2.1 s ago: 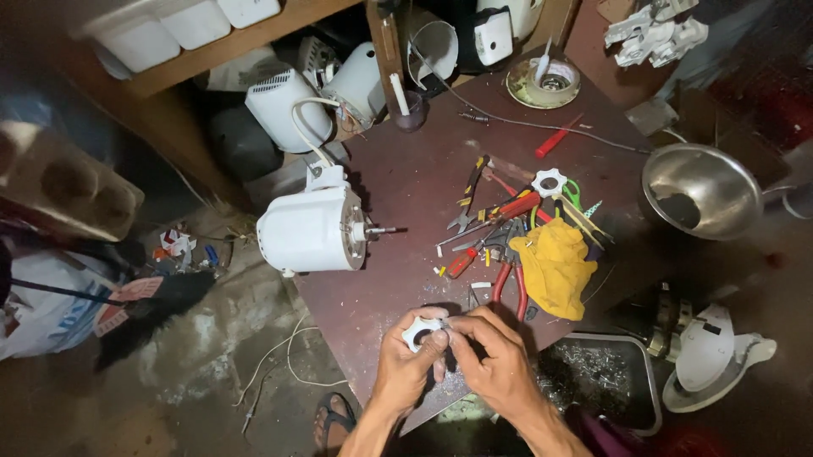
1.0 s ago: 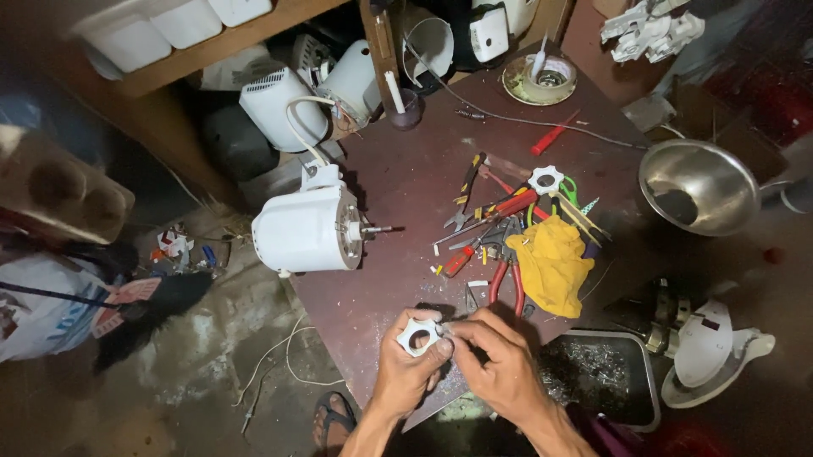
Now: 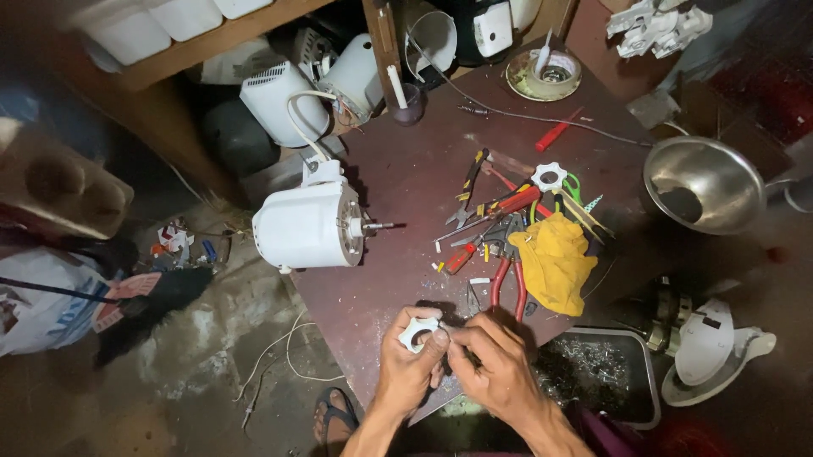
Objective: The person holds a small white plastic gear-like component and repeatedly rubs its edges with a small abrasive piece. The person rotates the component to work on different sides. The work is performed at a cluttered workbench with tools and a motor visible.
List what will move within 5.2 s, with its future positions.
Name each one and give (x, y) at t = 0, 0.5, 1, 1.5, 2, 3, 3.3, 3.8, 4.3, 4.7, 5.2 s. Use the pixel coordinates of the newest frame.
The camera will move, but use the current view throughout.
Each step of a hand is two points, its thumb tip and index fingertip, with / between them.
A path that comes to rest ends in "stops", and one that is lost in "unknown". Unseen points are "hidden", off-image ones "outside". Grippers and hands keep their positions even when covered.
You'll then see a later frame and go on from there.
small gray abrasive scraping tool: (445, 329) (446, 331) (446, 330) (449, 332) (449, 330) (452, 327) (452, 327) (459, 324) (461, 324) (457, 325) (457, 331)
right hand: (450, 342)/(454, 342) (449, 341)/(458, 350) (450, 343)/(455, 345) (452, 346)/(457, 348) (451, 341)/(459, 349) (458, 339)/(456, 334) (458, 335)/(460, 334) (470, 327)/(463, 318) (471, 330)/(465, 319) (468, 335)/(465, 326) (462, 344)/(462, 337)

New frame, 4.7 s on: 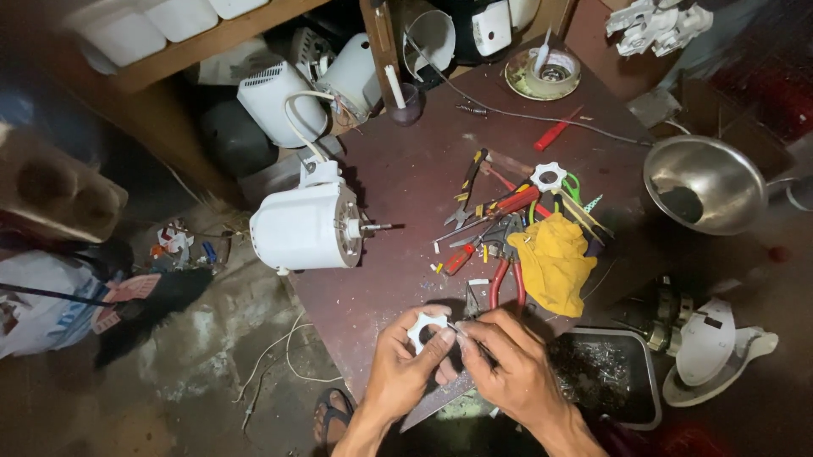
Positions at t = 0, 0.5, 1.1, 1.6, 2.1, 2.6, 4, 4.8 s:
left hand: (452, 335)/(452, 315) (460, 339)/(450, 333) (454, 336)/(447, 331) (456, 336)/(449, 326) (456, 335)/(459, 333) (452, 334)/(456, 319) (453, 338)/(449, 324) (450, 339)/(449, 326)

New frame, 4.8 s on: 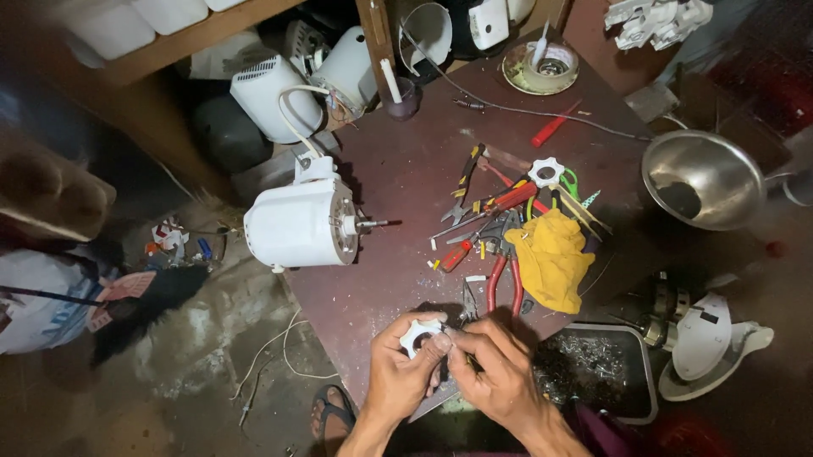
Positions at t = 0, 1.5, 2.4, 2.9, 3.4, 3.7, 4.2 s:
left hand: (447, 336)/(445, 323) (446, 332)/(446, 326) (446, 339)/(448, 323) (442, 334)/(447, 321) (445, 334)/(446, 316) (429, 318)/(432, 305) (451, 342)/(440, 305)

